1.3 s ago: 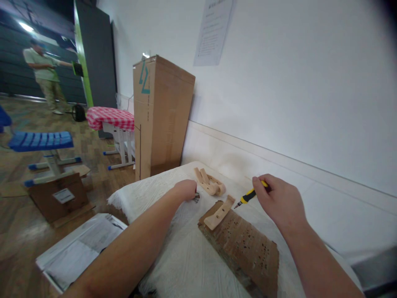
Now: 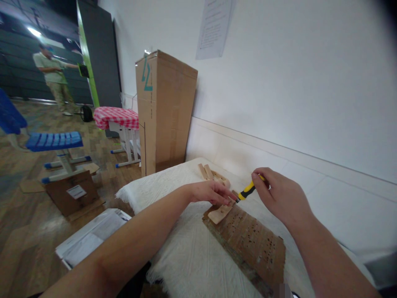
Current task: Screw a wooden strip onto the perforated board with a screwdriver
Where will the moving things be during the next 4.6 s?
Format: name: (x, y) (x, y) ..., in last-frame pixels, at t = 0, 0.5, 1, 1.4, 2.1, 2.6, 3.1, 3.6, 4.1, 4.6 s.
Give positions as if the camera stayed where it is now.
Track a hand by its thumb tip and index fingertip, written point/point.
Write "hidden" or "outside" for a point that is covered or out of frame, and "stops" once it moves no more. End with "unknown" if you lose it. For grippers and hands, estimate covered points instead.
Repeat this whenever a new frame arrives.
yellow and black screwdriver: (247, 191) (247, 192) (247, 251) (250, 249) (237, 229) (244, 208) (246, 192) (239, 194) stops
small dark screw: hidden (233, 226) (236, 220) (238, 216) (229, 212) (223, 210) stops
left hand: (230, 206)/(238, 203) (225, 210)/(232, 208) (229, 200)/(230, 201) (230, 190)/(230, 191) (229, 208)/(230, 209) (224, 209)/(225, 208) (224, 213)/(223, 211) (224, 214)/(222, 213) (223, 214)/(222, 213) (223, 213)/(226, 213)
right hand: (253, 176)/(253, 177) (252, 178)/(251, 180) (240, 220)/(244, 231) (240, 221)/(233, 222) (232, 204)/(233, 214) (240, 187)/(247, 199) (249, 175)/(252, 183) (240, 181)/(242, 186) (240, 181)/(243, 186) (239, 183)/(239, 186)

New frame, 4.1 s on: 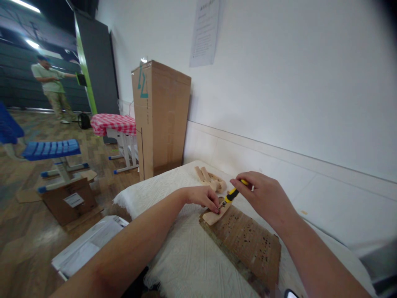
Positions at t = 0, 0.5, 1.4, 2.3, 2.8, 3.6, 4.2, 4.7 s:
yellow and black screwdriver: (233, 195) (230, 194) (231, 195) (227, 192) stops
right hand: (232, 181)/(235, 186) (231, 183)/(232, 186) (231, 182)/(232, 187) (232, 182)/(225, 174) (232, 181)/(228, 176) (232, 182)/(224, 177) (234, 182)/(225, 174) (231, 182)/(227, 174)

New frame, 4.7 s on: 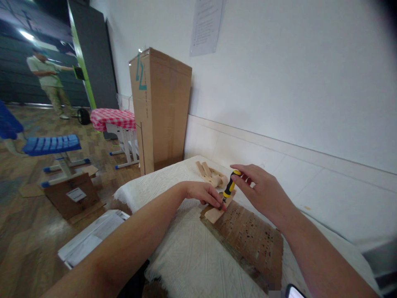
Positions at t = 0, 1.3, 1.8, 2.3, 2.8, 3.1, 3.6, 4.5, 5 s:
right hand: (234, 176)/(229, 169) (238, 177)/(233, 173) (233, 179)/(231, 172) (237, 176)/(240, 183) (233, 177)/(244, 188) (239, 176)/(239, 183) (238, 179)/(232, 171) (233, 179)/(242, 188) (237, 176)/(251, 191)

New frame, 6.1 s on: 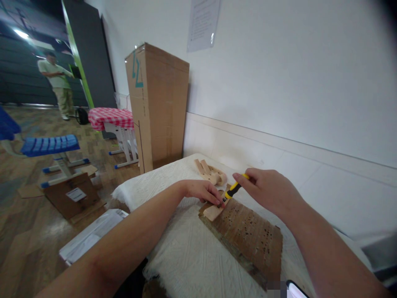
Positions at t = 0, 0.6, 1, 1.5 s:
right hand: (237, 176)/(247, 188) (241, 177)/(233, 172) (240, 179)/(232, 171) (239, 177)/(232, 169)

